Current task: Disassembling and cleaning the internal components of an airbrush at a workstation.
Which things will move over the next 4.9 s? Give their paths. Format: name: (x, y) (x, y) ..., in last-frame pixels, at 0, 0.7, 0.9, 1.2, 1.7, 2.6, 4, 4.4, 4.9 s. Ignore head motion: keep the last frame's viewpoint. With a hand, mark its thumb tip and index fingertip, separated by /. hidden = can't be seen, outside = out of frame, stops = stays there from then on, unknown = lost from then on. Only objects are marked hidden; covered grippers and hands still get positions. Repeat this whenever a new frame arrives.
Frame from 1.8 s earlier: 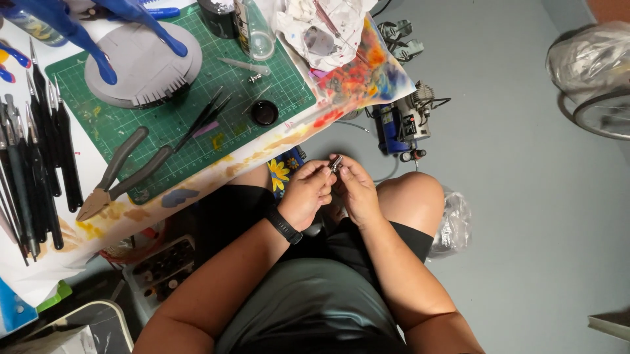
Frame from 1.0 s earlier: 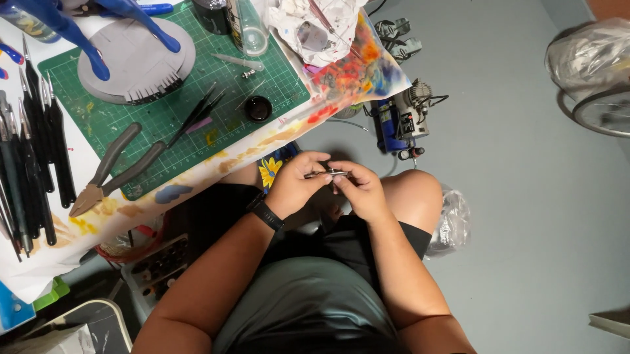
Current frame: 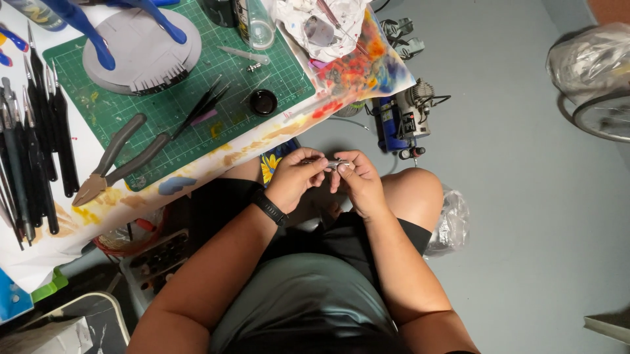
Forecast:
silver airbrush body: (333, 163) (322, 170) (323, 172) (324, 173) (324, 170) (324, 170) (333, 176) stops
left hand: (328, 160)/(324, 157) (326, 162)/(323, 168) (328, 162)/(326, 170) (329, 162)/(328, 168) (329, 162)/(326, 169) (330, 161)/(330, 169) (342, 182)/(343, 174) stops
right hand: (340, 166)/(338, 155) (332, 163)/(330, 172) (328, 165)/(329, 175) (329, 165)/(330, 173) (330, 164)/(330, 172) (332, 163)/(330, 172) (357, 174)/(351, 176) (353, 180)/(349, 179) (352, 184)/(348, 181)

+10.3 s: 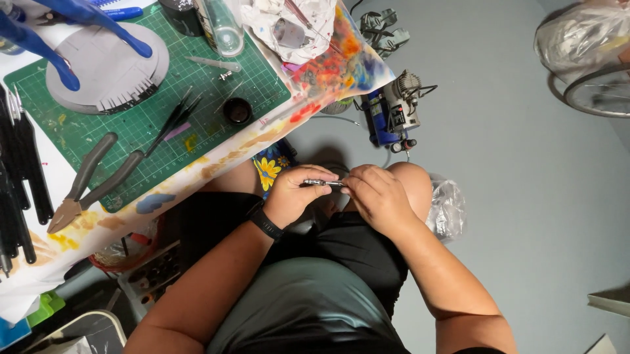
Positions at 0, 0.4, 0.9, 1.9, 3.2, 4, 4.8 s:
silver airbrush body: (323, 183) (322, 183) (323, 184) (323, 183) (278, 165) (258, 90) (252, 96)
left hand: (334, 191)/(335, 180) (334, 191)/(335, 180) (335, 192)/(335, 181) (333, 190)/(334, 180) (283, 168)/(283, 151) (250, 87)/(252, 85) (213, 74)/(203, 92)
right hand: (339, 184)/(343, 178) (343, 180)/(344, 175) (344, 182)/(345, 178) (340, 186)/(340, 176) (309, 153)/(294, 138) (278, 86)/(276, 74) (283, 96)/(284, 81)

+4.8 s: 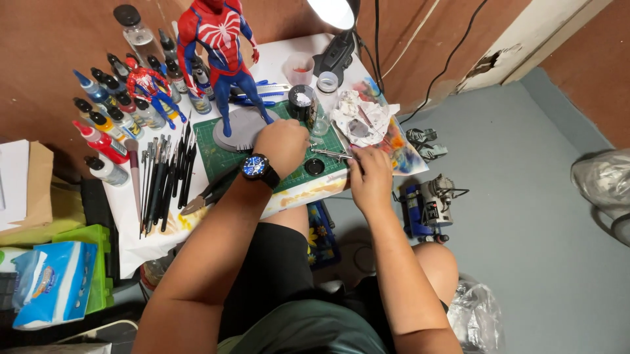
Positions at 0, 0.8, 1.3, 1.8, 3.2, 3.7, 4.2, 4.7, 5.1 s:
small metal airbrush valve piece: hidden (353, 199) (373, 232) (375, 236) (370, 238) stops
left hand: (307, 138)/(297, 148) (348, 201)/(347, 198) (371, 233)/(377, 230) (370, 239)/(371, 237) (367, 234)/(371, 232) stops
right hand: (349, 158)/(352, 149) (360, 212)/(365, 198) (380, 230)/(373, 230) (378, 233)/(374, 236) (372, 235)/(374, 229) stops

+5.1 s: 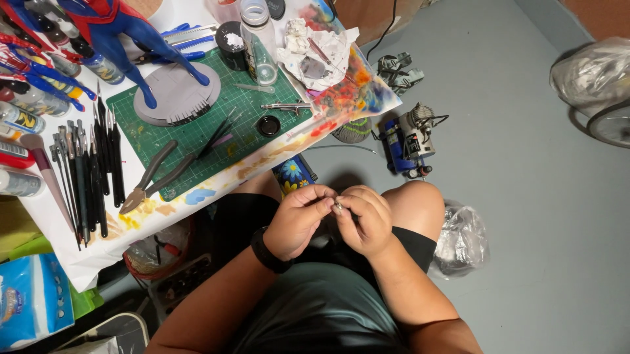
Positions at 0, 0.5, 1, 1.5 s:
small metal airbrush valve piece: (337, 206) (351, 198) (345, 196) (342, 196)
right hand: (336, 204)/(336, 196) (355, 197)/(347, 192) (351, 194)/(343, 198) (347, 192)/(341, 193)

